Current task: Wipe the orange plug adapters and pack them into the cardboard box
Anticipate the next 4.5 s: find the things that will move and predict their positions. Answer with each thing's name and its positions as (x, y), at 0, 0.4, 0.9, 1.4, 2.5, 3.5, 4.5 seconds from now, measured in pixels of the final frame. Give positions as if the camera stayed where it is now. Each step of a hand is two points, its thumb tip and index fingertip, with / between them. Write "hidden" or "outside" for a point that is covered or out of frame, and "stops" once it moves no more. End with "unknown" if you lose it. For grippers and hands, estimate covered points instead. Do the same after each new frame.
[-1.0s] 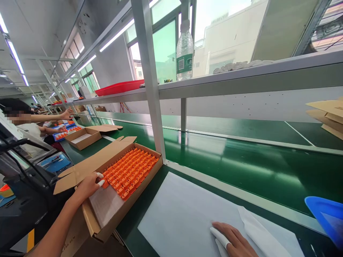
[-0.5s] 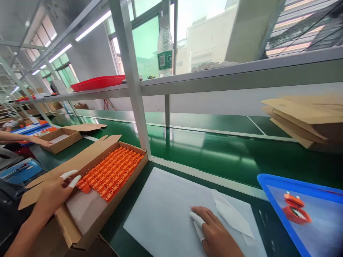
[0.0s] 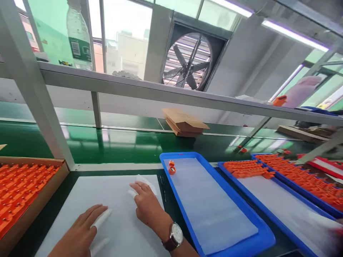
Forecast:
white wiping tissue: (146, 185) (142, 189) (139, 206) (153, 185) (153, 185) (153, 178) (155, 178)
orange plug adapter: (171, 167) (171, 167) (171, 167) (171, 167) (164, 168) (115, 193) (115, 192)
left hand: (100, 240)/(107, 236) (112, 234)/(117, 232) (128, 202)/(132, 186) (108, 218)/(124, 206) (125, 218)/(126, 215) (111, 203)/(116, 198) (116, 200)/(115, 197)
right hand: (142, 203)/(131, 196) (155, 196)/(146, 200) (140, 204)/(130, 191) (157, 189)/(149, 177) (165, 173)/(164, 161) (159, 184)/(153, 185) (131, 196)/(124, 194)

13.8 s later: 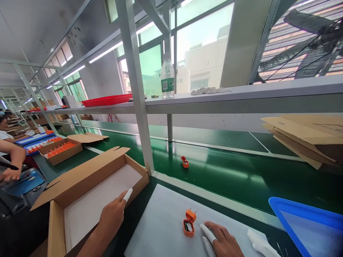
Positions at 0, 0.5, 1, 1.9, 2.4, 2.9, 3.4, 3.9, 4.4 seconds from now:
orange plug adapter: (189, 223) (189, 223) (189, 223) (189, 223) (189, 223) (189, 223) (189, 223) (193, 232) (195, 238)
orange plug adapter: (184, 163) (184, 163) (184, 163) (184, 160) outside outside stops
empty cardboard box with white liner: (96, 200) (96, 196) (117, 184) stops
left hand: (121, 206)/(130, 204) (124, 199)/(130, 201) (145, 193)/(151, 189) (186, 162)/(181, 157) outside outside (185, 223)/(181, 217) (191, 241)/(198, 232) (196, 250)/(200, 235)

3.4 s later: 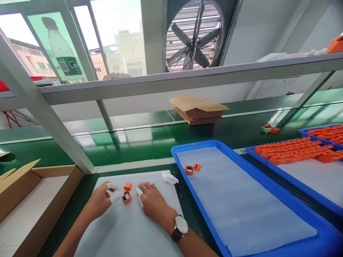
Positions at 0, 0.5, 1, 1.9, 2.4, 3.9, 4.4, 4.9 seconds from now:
orange plug adapter: (127, 193) (129, 195) (129, 198) (126, 195) (127, 197) (125, 202) stops
left hand: (121, 192)/(120, 190) (127, 201)/(131, 192) (130, 204)/(132, 193) (123, 198)/(129, 187) (122, 195)/(128, 188) (125, 206)/(129, 196) (127, 205)/(128, 196) (127, 206)/(128, 199)
right hand: (144, 199)/(140, 199) (141, 191)/(133, 184) (134, 191)/(131, 185) (130, 196)/(128, 191) (129, 198)/(128, 195) (131, 201)/(124, 196) (132, 200)/(122, 194) (130, 202)/(123, 199)

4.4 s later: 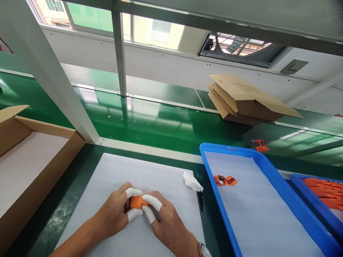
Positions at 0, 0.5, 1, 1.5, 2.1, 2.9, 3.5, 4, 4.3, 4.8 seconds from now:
white wiping tissue: (192, 181) (192, 181) (192, 181) (192, 181) (148, 201) (153, 205) (155, 210) (152, 211) (157, 206) (151, 214)
orange plug adapter: (137, 203) (136, 204) (143, 202) (143, 203) (141, 202) (145, 206) (145, 205) (146, 207) (146, 205) (145, 204)
left hand: (138, 207)/(142, 196) (139, 208)/(142, 201) (141, 208)/(147, 190) (141, 209)/(149, 195) (142, 210)/(148, 196) (144, 211)/(152, 200) (143, 210)/(150, 198) (144, 211)/(152, 201) (143, 210)/(151, 199) (143, 209)/(150, 197)
right hand: (148, 208)/(138, 200) (147, 212)/(138, 205) (157, 202)/(148, 194) (167, 198)/(157, 189) (162, 214)/(144, 204) (161, 203)/(155, 198) (164, 206)/(156, 201) (157, 206)/(151, 201) (163, 203)/(157, 200) (160, 207)/(151, 204)

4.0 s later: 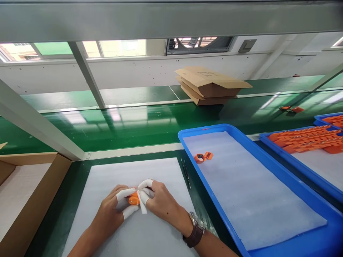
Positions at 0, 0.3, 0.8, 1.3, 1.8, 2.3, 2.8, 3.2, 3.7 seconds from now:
white wiping tissue: (142, 201) (145, 196) (141, 204) (143, 201) (144, 203) (147, 189) (145, 195) (144, 197) (150, 184)
left hand: (134, 203)/(138, 191) (134, 203)/(137, 190) (133, 202)/(136, 189) (134, 203)/(137, 190) (135, 203)/(138, 189) (134, 203)/(137, 187) (133, 201)/(136, 187) (135, 205)/(133, 185) (132, 201)/(134, 190)
right hand: (144, 195)/(137, 193) (148, 190)/(141, 189) (146, 195)/(137, 195) (148, 193)/(139, 192) (145, 196)/(137, 195) (147, 184)/(141, 179) (147, 189)/(139, 187) (149, 191)/(137, 189) (160, 187)/(148, 180)

